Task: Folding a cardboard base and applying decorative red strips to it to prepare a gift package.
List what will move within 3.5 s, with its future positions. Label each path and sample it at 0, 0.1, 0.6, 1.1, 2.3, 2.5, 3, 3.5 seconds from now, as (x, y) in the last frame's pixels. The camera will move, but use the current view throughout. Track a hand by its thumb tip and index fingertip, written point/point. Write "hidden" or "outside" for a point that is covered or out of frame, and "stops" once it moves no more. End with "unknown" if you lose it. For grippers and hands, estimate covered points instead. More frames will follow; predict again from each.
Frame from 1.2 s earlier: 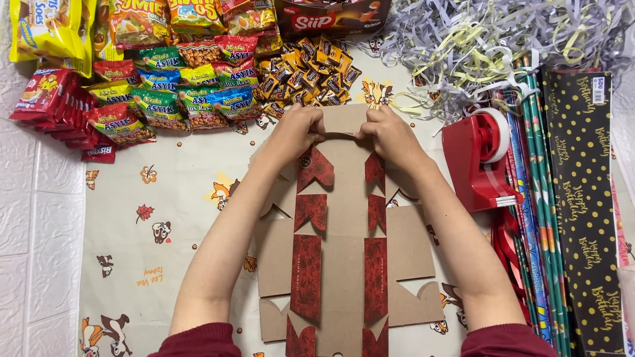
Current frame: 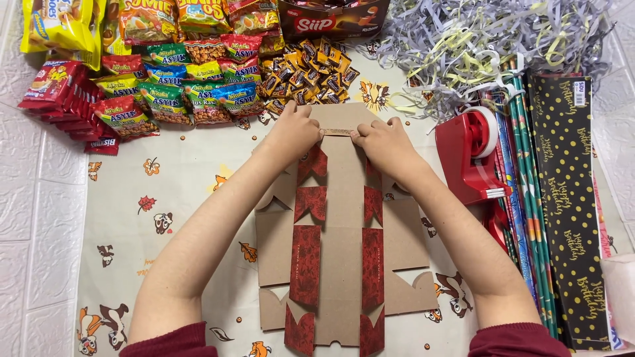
left hand: (314, 136)/(314, 139) (320, 134)/(319, 137) (330, 134)/(331, 130) (320, 141)/(323, 130) (301, 152)/(295, 137) (301, 151)/(300, 143) (304, 148)/(307, 141) (270, 139)/(290, 158)
right hand: (369, 143)/(359, 143) (361, 147)/(356, 146) (355, 144)/(353, 137) (357, 147)/(341, 135) (348, 140)/(326, 134) (340, 138)/(312, 130) (329, 141)/(307, 132) (320, 142)/(306, 138)

